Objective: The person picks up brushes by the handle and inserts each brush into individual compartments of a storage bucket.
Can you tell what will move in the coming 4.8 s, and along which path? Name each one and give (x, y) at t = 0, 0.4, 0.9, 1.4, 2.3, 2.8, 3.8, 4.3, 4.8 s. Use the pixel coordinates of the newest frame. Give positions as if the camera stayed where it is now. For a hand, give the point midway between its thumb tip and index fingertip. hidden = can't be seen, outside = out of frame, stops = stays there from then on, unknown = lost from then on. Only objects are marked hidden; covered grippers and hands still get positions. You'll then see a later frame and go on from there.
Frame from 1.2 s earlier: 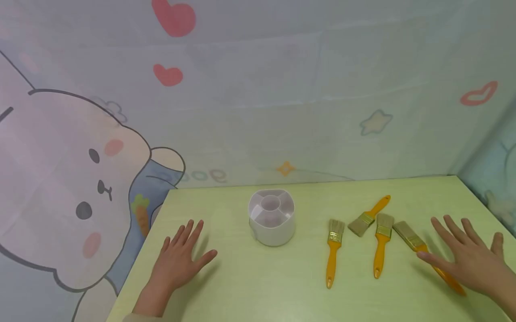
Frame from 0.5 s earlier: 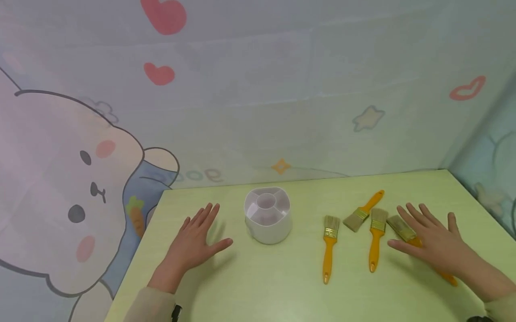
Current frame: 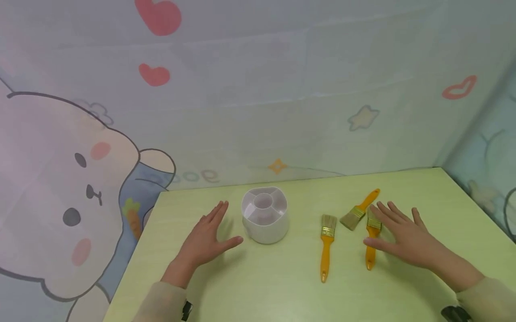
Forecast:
left hand: (234, 216) (241, 214) (247, 213) (251, 212) stops
right hand: (360, 219) (349, 222) (335, 228) (331, 237) (319, 242) (316, 242) (315, 237) stops

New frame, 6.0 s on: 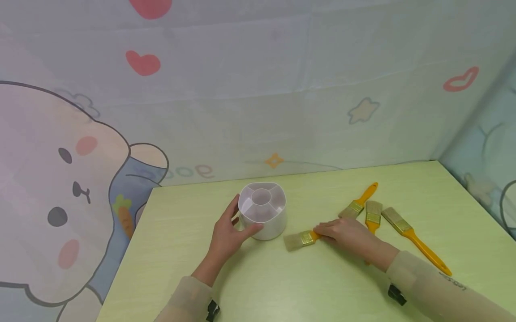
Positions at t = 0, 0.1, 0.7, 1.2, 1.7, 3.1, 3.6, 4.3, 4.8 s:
orange-handled paintbrush: (315, 235) (315, 236) (316, 231) (310, 214) (290, 194) (254, 180) (252, 189) (248, 192) (249, 192)
right hand: (312, 229) (313, 229) (315, 225) (308, 213) (288, 195) (254, 181) (251, 191) stops

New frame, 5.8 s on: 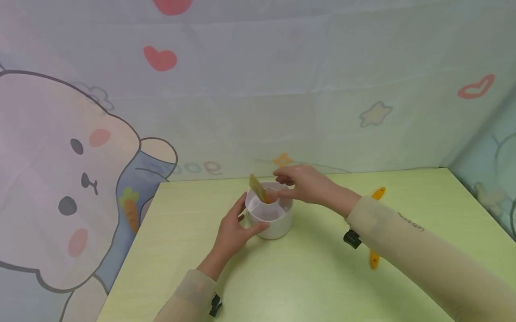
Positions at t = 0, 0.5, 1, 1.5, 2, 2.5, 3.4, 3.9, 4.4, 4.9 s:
orange-handled paintbrush: (374, 198) (374, 198) (374, 198) (374, 198) (374, 198) (369, 206) (345, 212) (341, 220) stops
right hand: (272, 184) (310, 178) (336, 185) (353, 192) (356, 204) (356, 210) (329, 218) (328, 217) (332, 211) (327, 215)

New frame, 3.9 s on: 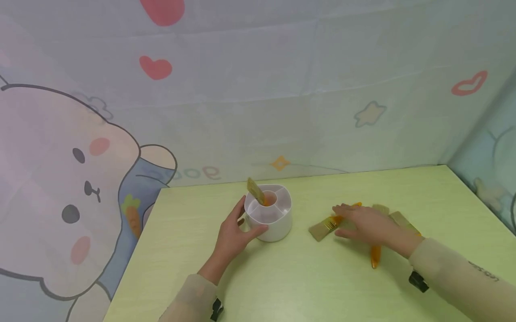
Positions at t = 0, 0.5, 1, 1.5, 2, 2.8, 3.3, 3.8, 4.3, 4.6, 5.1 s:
orange-handled paintbrush: (337, 219) (338, 219) (337, 219) (337, 219) (336, 220) (329, 193) (294, 187) (265, 190) (264, 199) (261, 202) (259, 208)
right hand: (328, 218) (331, 211) (326, 216) (328, 217) (330, 218) (324, 195) (291, 188) (264, 191) (261, 197) (260, 203) (257, 209)

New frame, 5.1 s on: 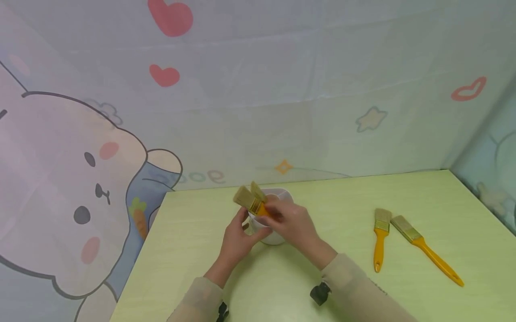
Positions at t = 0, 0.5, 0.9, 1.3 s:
right hand: (260, 212) (261, 213) (262, 212) (274, 203)

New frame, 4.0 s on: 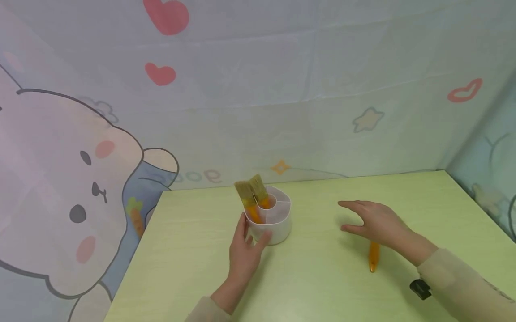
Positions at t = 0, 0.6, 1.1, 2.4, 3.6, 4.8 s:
orange-handled paintbrush: (375, 246) (375, 246) (375, 235) (359, 231) (349, 230) (348, 231)
right hand: (334, 213) (350, 219) (362, 226) (351, 234) (345, 230) (342, 227)

